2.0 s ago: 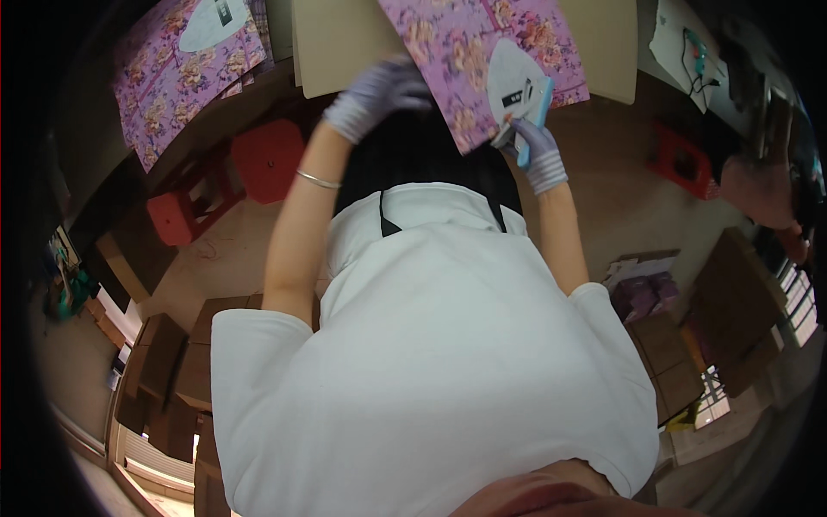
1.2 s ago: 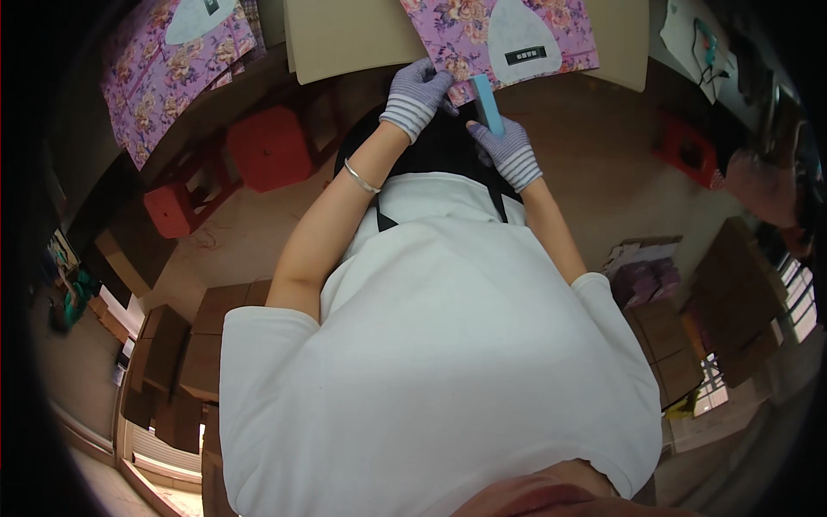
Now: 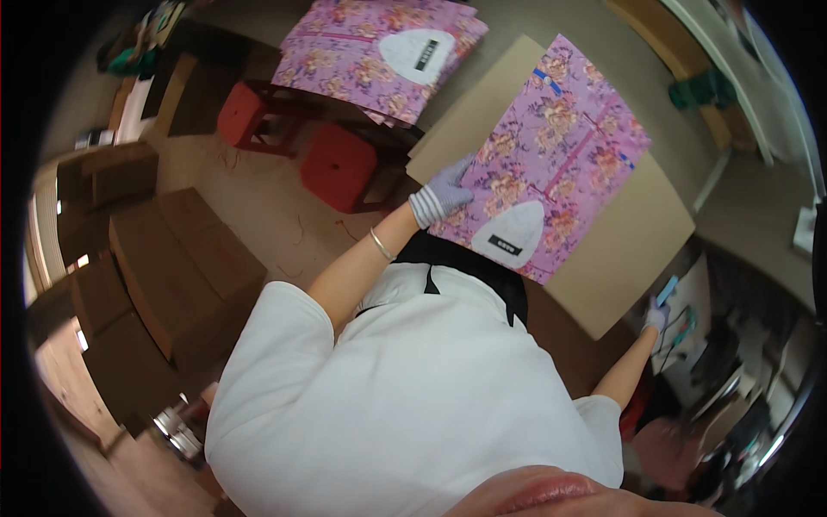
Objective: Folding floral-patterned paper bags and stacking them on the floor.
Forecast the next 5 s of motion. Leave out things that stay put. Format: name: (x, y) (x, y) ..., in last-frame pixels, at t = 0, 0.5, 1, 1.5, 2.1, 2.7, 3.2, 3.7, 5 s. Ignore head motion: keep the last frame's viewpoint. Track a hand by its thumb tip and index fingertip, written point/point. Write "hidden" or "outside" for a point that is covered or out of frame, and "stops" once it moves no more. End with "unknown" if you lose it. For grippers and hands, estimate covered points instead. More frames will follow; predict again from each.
pink floral paper bag: (549, 162) (410, 95) (429, 85) (465, 69) (465, 69) hidden hidden hidden hidden
white paper strip: hidden hidden hidden hidden hidden (460, 155) (460, 155) (487, 138) (479, 148)
red plastic stool: (342, 168) (342, 168) (342, 168) (342, 168) (342, 168) (337, 206) (396, 187) stops
left hand: (471, 195)/(473, 151) (422, 188)/(396, 147) (401, 127)/(397, 127) (399, 112)/(396, 114) (443, 230)/(442, 225) (452, 193)/(451, 188) (476, 126)/(479, 127) (521, 129)/(522, 126) (539, 121)/(529, 124)
right hand: (652, 296)/(662, 304) (577, 105)/(587, 73) (479, 44)/(502, 10) (493, 31)/outside (428, 205)/(437, 184) (393, 218)/(391, 200) (539, 139)/(541, 139) (549, 142)/(549, 141) (563, 125)/(563, 127)

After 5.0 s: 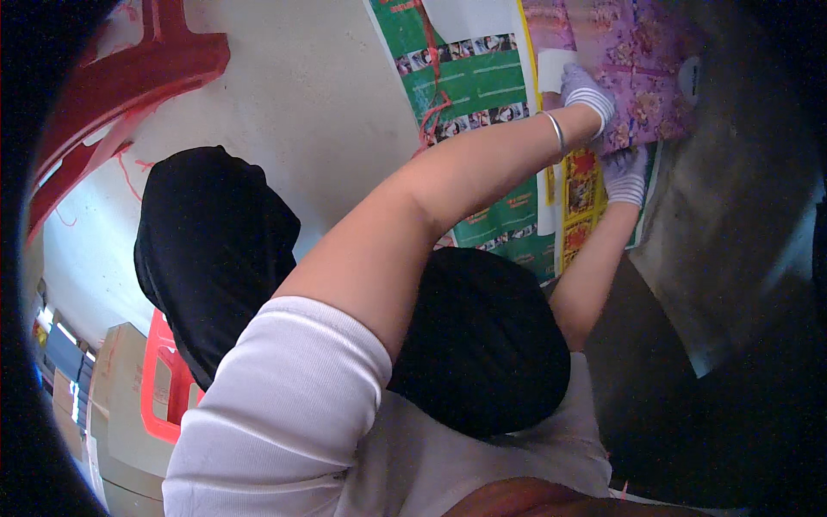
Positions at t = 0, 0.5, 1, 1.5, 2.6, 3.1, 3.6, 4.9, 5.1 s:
stack of pink floral paper bags: (640, 84) (639, 75) (626, 63) (623, 63) (636, 102) (636, 102) (636, 102) (617, 61) (624, 65)
left hand: (604, 92)/(573, 75) (620, 89)/(576, 68) (594, 78)/(552, 65) (571, 85)/(548, 68) (460, 63)/(466, 60) (476, 58)/(485, 61) (559, 94)/(565, 86) (614, 71)/(575, 57) (618, 73)/(578, 53)
right hand: (641, 138)/(623, 131) (646, 127)/(620, 102) (635, 125)/(610, 116) (637, 134)/(609, 125) (526, 142)/(517, 138) (502, 148)/(491, 145) (593, 171)/(585, 156) (641, 115)/(619, 95) (634, 114)/(625, 85)

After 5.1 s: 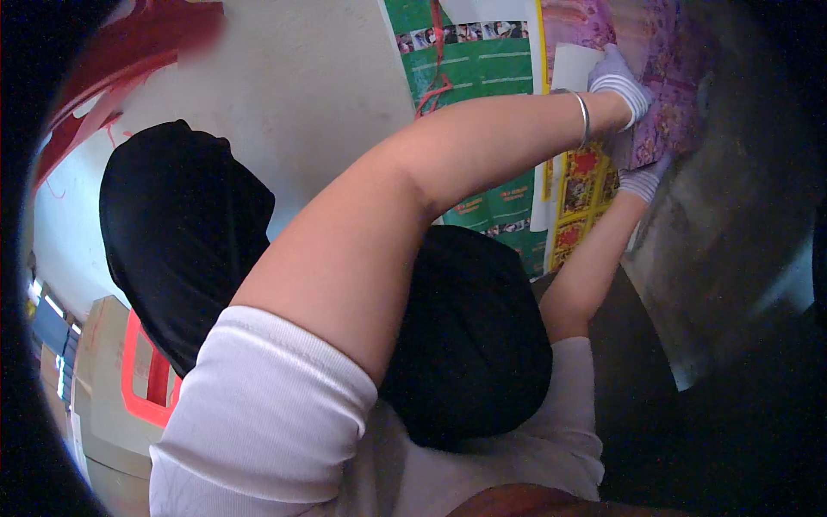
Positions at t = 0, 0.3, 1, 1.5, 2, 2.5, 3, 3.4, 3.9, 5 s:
stack of pink floral paper bags: (669, 90) (670, 94) (639, 179) (646, 208) (530, 160) (405, 11) (363, 4) (465, 45) (642, 194) (670, 116)
white paper strip: (574, 65) (574, 65) (574, 65) (574, 65) (574, 65) (627, 103) hidden hidden hidden (495, 83)
left hand: (646, 92)/(609, 65) (639, 93)/(617, 59) (633, 98)/(600, 132) (587, 196)/(582, 118) (362, 122)/(371, 99) (266, 86)/(288, 36) (235, 98)/(258, 48) (313, 104)/(337, 76) (482, 155)/(483, 107) (611, 104)/(598, 69)
right hand: (651, 135)/(648, 105) (628, 126)/(644, 113) (602, 295)/(608, 278) (623, 260)/(639, 240) (596, 135)/(592, 97) (575, 98)/(563, 94) (467, 128)/(480, 129) (483, 208)/(495, 184) (568, 230)/(565, 206) (639, 175)/(637, 158)

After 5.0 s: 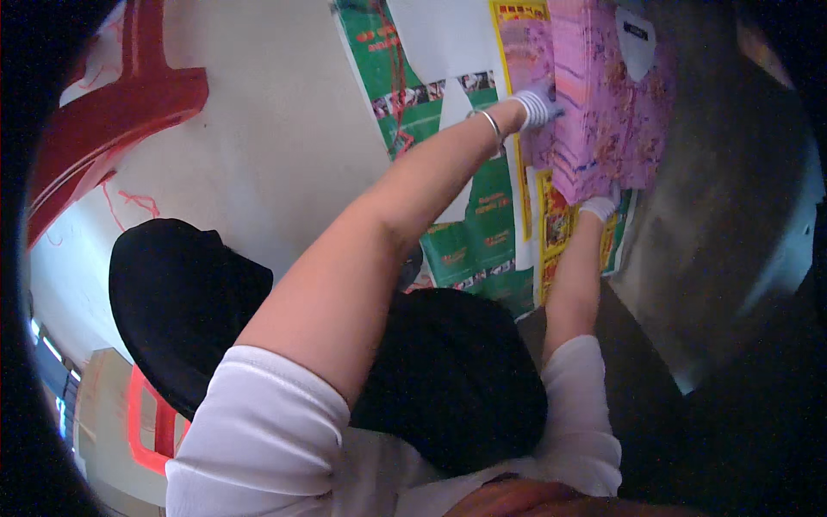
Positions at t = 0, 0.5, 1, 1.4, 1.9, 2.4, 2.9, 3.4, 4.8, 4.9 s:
stack of pink floral paper bags: (611, 101) (602, 91) (599, 97) (603, 96) (608, 93) (613, 100) (632, 120) (615, 108) stops
left hand: (568, 113)/(551, 85) (537, 106)/(540, 87) (540, 108)/(539, 84) (549, 94)/(542, 60) outside outside (594, 7)/outside (542, 5)/(536, 0) (524, 15)/outside (546, 27)/(539, 0)
right hand: (613, 178)/(608, 163) (616, 164)/(612, 152) (616, 165)/(611, 153) (614, 165)/(606, 155) (634, 169)/(618, 152) (606, 168)/(612, 147) (607, 182)/(606, 165) (607, 172)/(599, 161) stops

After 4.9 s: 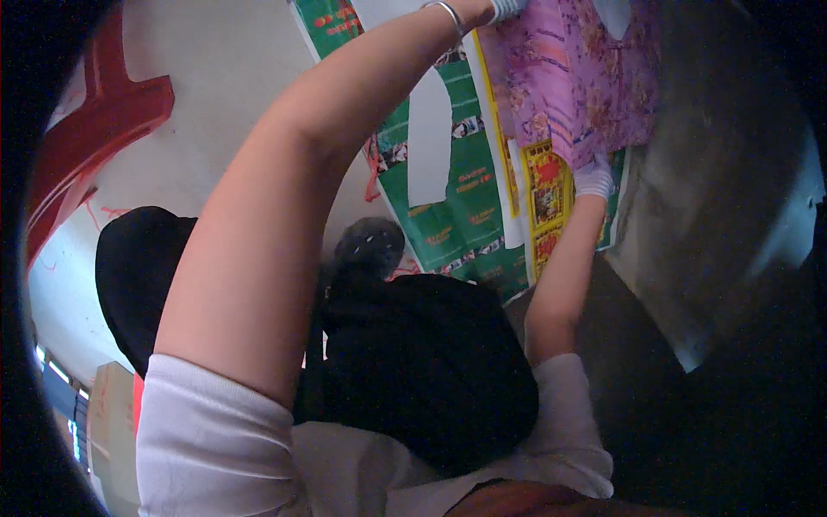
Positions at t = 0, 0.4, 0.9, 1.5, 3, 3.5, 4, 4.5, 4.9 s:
stack of pink floral paper bags: (594, 74) (593, 74) (604, 68) (592, 60) (575, 76) (593, 92) stops
left hand: outside (559, 5)/outside (593, 79)/(549, 48) (606, 43)/(589, 42) (484, 67)/(500, 46) unknown
right hand: (598, 143)/(590, 130) (597, 140)/(585, 130) (669, 73)/(678, 73) (650, 33)/(662, 28) outside outside (550, 144)/(549, 139) (548, 130)/(537, 125) (547, 119)/(533, 113)

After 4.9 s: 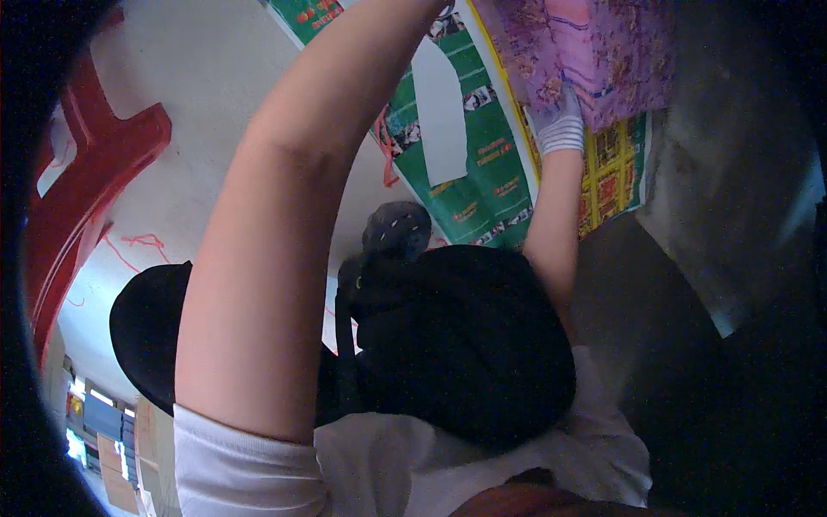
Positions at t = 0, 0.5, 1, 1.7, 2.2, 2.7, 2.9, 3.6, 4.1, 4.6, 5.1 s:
stack of pink floral paper bags: (614, 54) (614, 54) (614, 54) (614, 54) (614, 54) (614, 54) (614, 54) (591, 18) (615, 25) (644, 47) (617, 51)
left hand: outside outside outside outside outside outside (532, 16)/(528, 12) (512, 43)/(526, 11) (529, 42)/(545, 15) (555, 51)/(570, 30) outside
right hand: (567, 81)/(551, 75) (563, 107)/(574, 96) (530, 105)/(539, 94) (579, 110)/(575, 102) (530, 60)/(522, 56) (573, 135)/(563, 136) (629, 115)/(608, 101) (591, 90)/(600, 74) (606, 97)/(615, 87) (654, 110)/(653, 88) (639, 122)/(615, 98)

